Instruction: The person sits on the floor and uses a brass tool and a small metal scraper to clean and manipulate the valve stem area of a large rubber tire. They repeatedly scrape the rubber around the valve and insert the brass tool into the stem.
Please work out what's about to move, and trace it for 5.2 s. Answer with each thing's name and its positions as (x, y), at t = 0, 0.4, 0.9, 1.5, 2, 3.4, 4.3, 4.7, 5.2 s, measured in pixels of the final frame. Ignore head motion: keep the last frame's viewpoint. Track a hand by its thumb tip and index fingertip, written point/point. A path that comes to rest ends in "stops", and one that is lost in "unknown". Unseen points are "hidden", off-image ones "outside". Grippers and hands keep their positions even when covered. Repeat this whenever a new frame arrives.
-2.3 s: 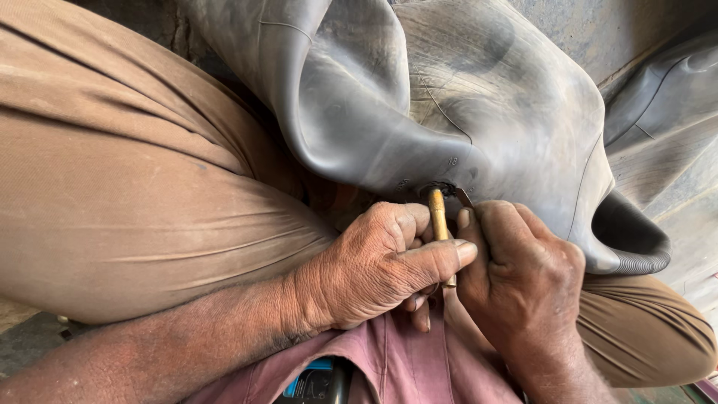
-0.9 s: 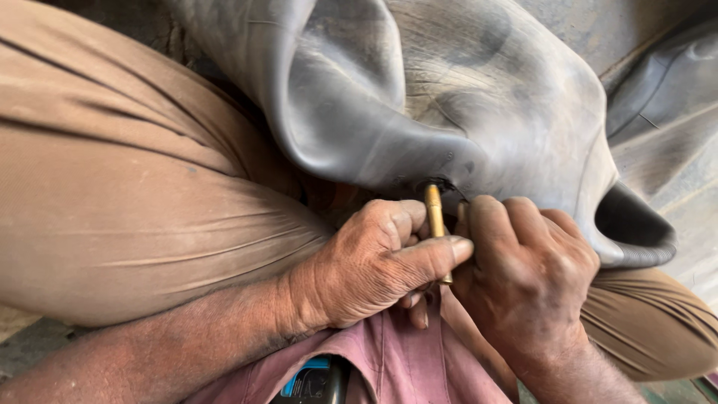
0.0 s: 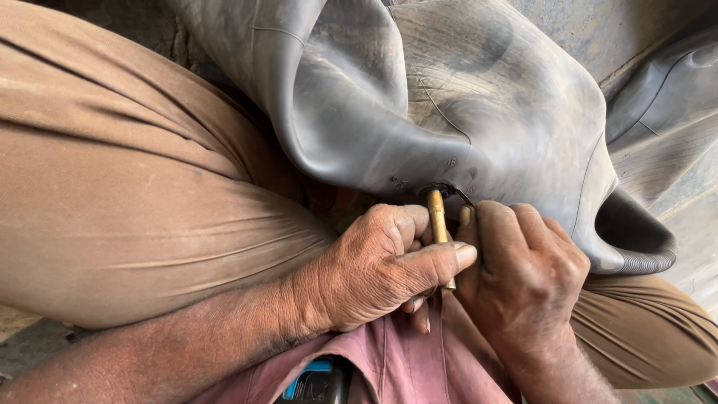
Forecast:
large grey rubber inner tube: (458, 118) (456, 117) (457, 115) (499, 104) (539, 126) outside (702, 154) outside outside
small metal scraper blade: (467, 201) (458, 206) (465, 197) (522, 188) (551, 192) (547, 232) hidden hidden hidden
brass valve stem: (440, 228) (437, 228) (438, 226) (470, 213) (470, 213) (697, 254) (594, 216) (610, 216) (614, 214)
left hand: (468, 251)/(453, 268) (466, 251)/(453, 265) (466, 248)/(450, 265) (443, 209)/(463, 157) (447, 149)/(484, 91) outside/(588, 246) (655, 119)/(513, 232) outside/(521, 230) (716, 134)/(520, 225)
right hand: (462, 209)/(479, 219) (469, 221)/(474, 232) (463, 208)/(477, 226) (525, 208)/(513, 195) (552, 212)/(554, 187) (538, 221)/(561, 188) (548, 198)/(567, 181) (543, 197)/(563, 181) (528, 198)/(550, 180)

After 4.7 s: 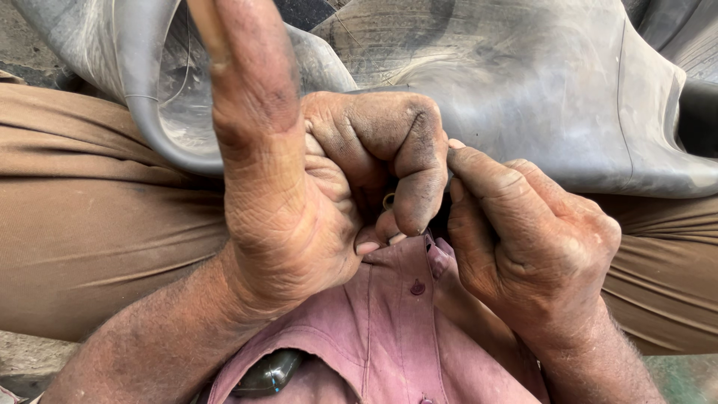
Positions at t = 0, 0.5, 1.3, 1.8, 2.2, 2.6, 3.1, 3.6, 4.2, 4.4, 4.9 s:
large grey rubber inner tube: (454, 72) (457, 67) (446, 62) (463, 66) (472, 67) (449, 68) (463, 73) (448, 73) (439, 80) (451, 79) (446, 79)
brass valve stem: (389, 200) (391, 196) (381, 196) (388, 194) (392, 194) (377, 201) (384, 202) (382, 196) (374, 211) stops
left hand: (206, 112)/(386, 228) (216, 99)/(385, 222) (191, 98)/(384, 215) (196, 114)/(379, 219) (195, 81)/(374, 218) (183, 109)/(378, 219) (185, 117)/(373, 222) (182, 118)/(378, 213) (171, 121)/(383, 224) (170, 115)/(378, 223) unknown
right hand: (449, 169)/(455, 144) (433, 177)/(439, 149) (446, 199)/(439, 171) (451, 171)/(454, 148) (434, 186)/(434, 157) (458, 186)/(452, 163) (442, 174)/(444, 148) (435, 190)/(426, 171) (457, 170)/(456, 150) (444, 173)/(444, 146) (433, 190)/(426, 175)

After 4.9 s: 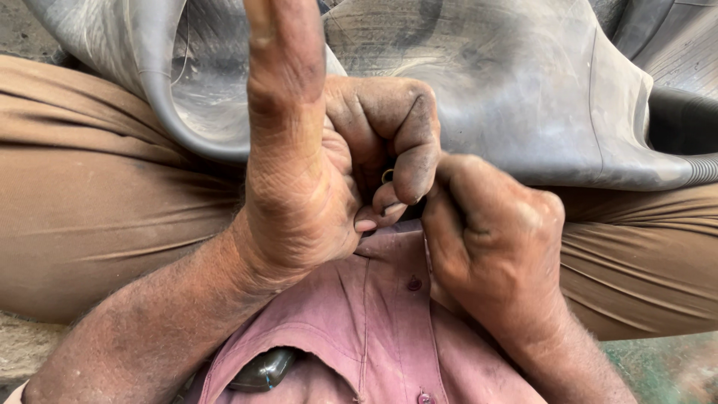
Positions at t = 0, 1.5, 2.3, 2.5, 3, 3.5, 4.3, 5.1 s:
large grey rubber inner tube: (447, 61) (436, 61) (450, 66) (452, 69) (433, 70) (442, 72) (431, 65) (480, 76)
brass valve stem: (388, 176) (378, 177) (391, 179) (392, 182) (383, 186) (385, 185) (373, 180) hidden
left hand: (238, 73)/(384, 196) (220, 88)/(375, 204) (245, 83)/(387, 201) (261, 90)/(398, 194) (272, 90)/(399, 192) (246, 96)/(387, 202) (226, 85)/(389, 192) (519, 193)/(423, 194)
right hand: (430, 183)/(424, 168) (436, 177)/(432, 156) (440, 160)/(444, 144) (428, 168)/(432, 155) (432, 188)/(427, 178) (465, 178)/(463, 156) (427, 184)/(421, 177) (537, 144)/(533, 123)

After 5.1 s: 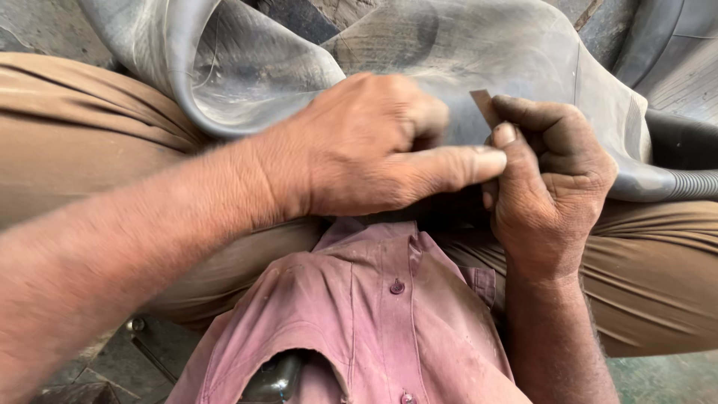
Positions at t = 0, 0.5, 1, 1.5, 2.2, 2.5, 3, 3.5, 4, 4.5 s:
large grey rubber inner tube: (443, 62) (413, 28) (354, 14) (328, 13) (322, 14) (321, 10) stops
small metal scraper blade: (487, 110) (458, 129) (428, 135) (407, 121) (391, 115) stops
left hand: (480, 163)/(401, 172) (225, 37)/(312, 176) (202, 65)/(291, 162) (228, 58)/(294, 172) (227, 41)/(303, 160) (222, 41)/(302, 159) (222, 34)/(295, 162) (234, 27)/(301, 158) (224, 28)/(296, 149) (218, 27)/(297, 157)
right hand: (505, 127)/(501, 108) (470, 138)/(481, 108) (450, 145)/(449, 118) (423, 133)/(422, 110) (397, 137)/(395, 115) (408, 151)/(405, 131) (404, 126)/(404, 107) (396, 140)/(394, 113) (405, 154)/(401, 131) (404, 131)/(402, 110)

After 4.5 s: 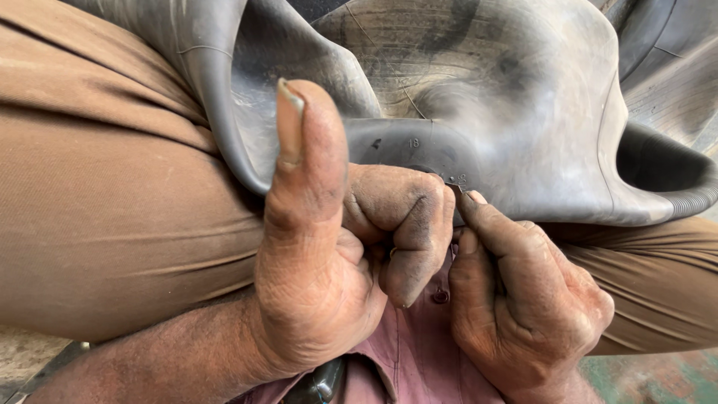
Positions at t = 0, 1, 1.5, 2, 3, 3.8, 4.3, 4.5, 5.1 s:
small metal scraper blade: (461, 198) (473, 221) (459, 200) hidden hidden (454, 194) (451, 197) (459, 200) (471, 214)
left hand: (272, 94)/(367, 287) (288, 92)/(375, 284) (309, 100)/(379, 283) (280, 99)/(371, 272) (285, 97)/(370, 285) (289, 104)/(374, 281) (289, 112)/(369, 284) (277, 106)/(369, 288) (291, 105)/(383, 268)
right hand: (470, 221)/(478, 202) (478, 238)/(480, 216) (462, 221)/(473, 204) (453, 243)/(455, 215) (447, 231)/(458, 202) (462, 221)/(469, 199) (451, 218)/(462, 200) (453, 218)/(466, 203) (448, 242)/(451, 203)

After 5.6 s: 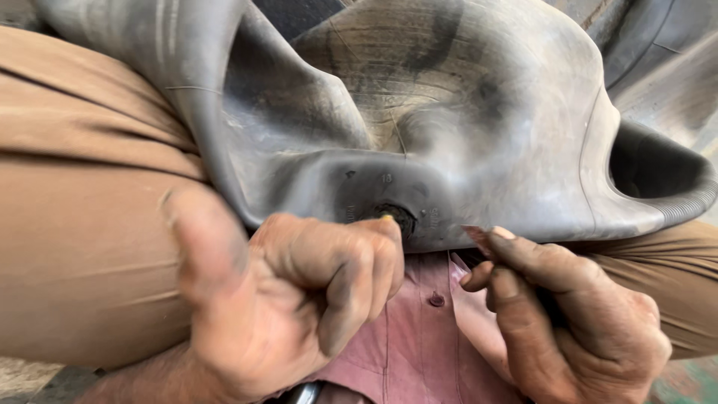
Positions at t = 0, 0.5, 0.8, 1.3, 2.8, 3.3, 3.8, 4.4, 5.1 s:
large grey rubber inner tube: (417, 121) (377, 122) (367, 123) (374, 121) (378, 123) (373, 125) (384, 123) (365, 131) (385, 126)
small metal scraper blade: (480, 240) (423, 231) (413, 226) (409, 234) (411, 219) (431, 230) (411, 220) stops
brass valve stem: (387, 220) (353, 222) (347, 217) (354, 213) (356, 215) (353, 214) (362, 212) (345, 219) hidden
left hand: (159, 195)/(313, 340) (108, 235)/(297, 353) (147, 215)/(307, 341) (188, 189)/(311, 321) (180, 195)/(316, 327) (191, 189)/(317, 324) (188, 192)/(318, 326) (181, 199)/(312, 321) (190, 184)/(315, 321)
right hand: (494, 268)/(502, 240) (437, 248)/(443, 230) (429, 245)/(428, 223) (425, 261)/(419, 228) (424, 238)/(420, 211) (444, 248)/(439, 229) (418, 241)/(417, 212) (435, 259)/(431, 225) (429, 256)/(423, 222)

